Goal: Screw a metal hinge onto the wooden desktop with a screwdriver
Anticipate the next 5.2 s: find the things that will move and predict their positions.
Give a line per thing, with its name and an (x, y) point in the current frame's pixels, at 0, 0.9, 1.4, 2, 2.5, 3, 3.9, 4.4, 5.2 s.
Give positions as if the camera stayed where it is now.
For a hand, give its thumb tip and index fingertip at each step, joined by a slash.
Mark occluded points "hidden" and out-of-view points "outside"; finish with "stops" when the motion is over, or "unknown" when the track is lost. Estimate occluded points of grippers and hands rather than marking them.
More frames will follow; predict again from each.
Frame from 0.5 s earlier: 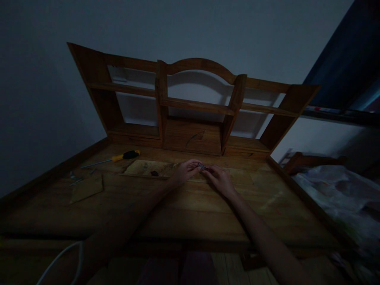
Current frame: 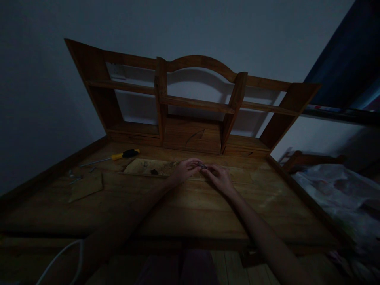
small silver metal hinge: (202, 166) (202, 166) (202, 166) (202, 166) (203, 166) (203, 167) (198, 178) stops
left hand: (202, 169)/(202, 164) (202, 169)/(202, 164) (202, 169)/(202, 164) (202, 169)/(202, 164) (202, 170)/(203, 165) (203, 170)/(202, 165) (201, 175)/(195, 177) (198, 173)/(193, 175) (194, 168)/(192, 170)
right hand: (203, 170)/(202, 168) (204, 170)/(202, 168) (204, 170)/(202, 168) (204, 170)/(202, 168) (205, 171)/(202, 169) (206, 169)/(202, 170) (202, 174)/(202, 178) (201, 173)/(203, 176) (199, 179)/(198, 179)

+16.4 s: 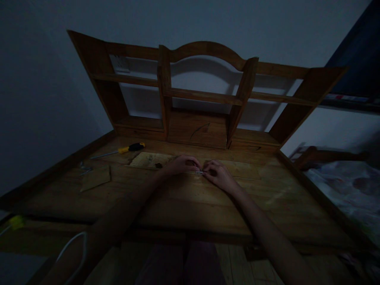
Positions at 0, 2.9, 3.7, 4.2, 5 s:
yellow and black screwdriver: (123, 150) (142, 133) (208, 156) (243, 90) (201, 141)
left hand: (199, 170)/(200, 168) (140, 141)/(147, 136) (204, 161)/(212, 153) (197, 167)/(197, 159) (201, 172)/(197, 169)
right hand: (203, 173)/(204, 173) (219, 160)/(216, 161) (212, 160)/(212, 159) (254, 82)/(256, 95) (200, 133)/(210, 134)

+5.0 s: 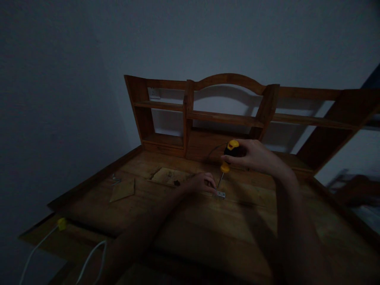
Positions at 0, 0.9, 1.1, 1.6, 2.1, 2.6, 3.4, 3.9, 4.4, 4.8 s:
right hand: (222, 157)/(233, 158) (219, 156)/(229, 154) (219, 153)/(228, 148) (219, 152)/(218, 142) (220, 149)/(217, 141) (223, 150)/(218, 136) (222, 148)/(218, 135) (223, 148)/(219, 136) (222, 149)/(216, 136) (221, 145)/(218, 133)

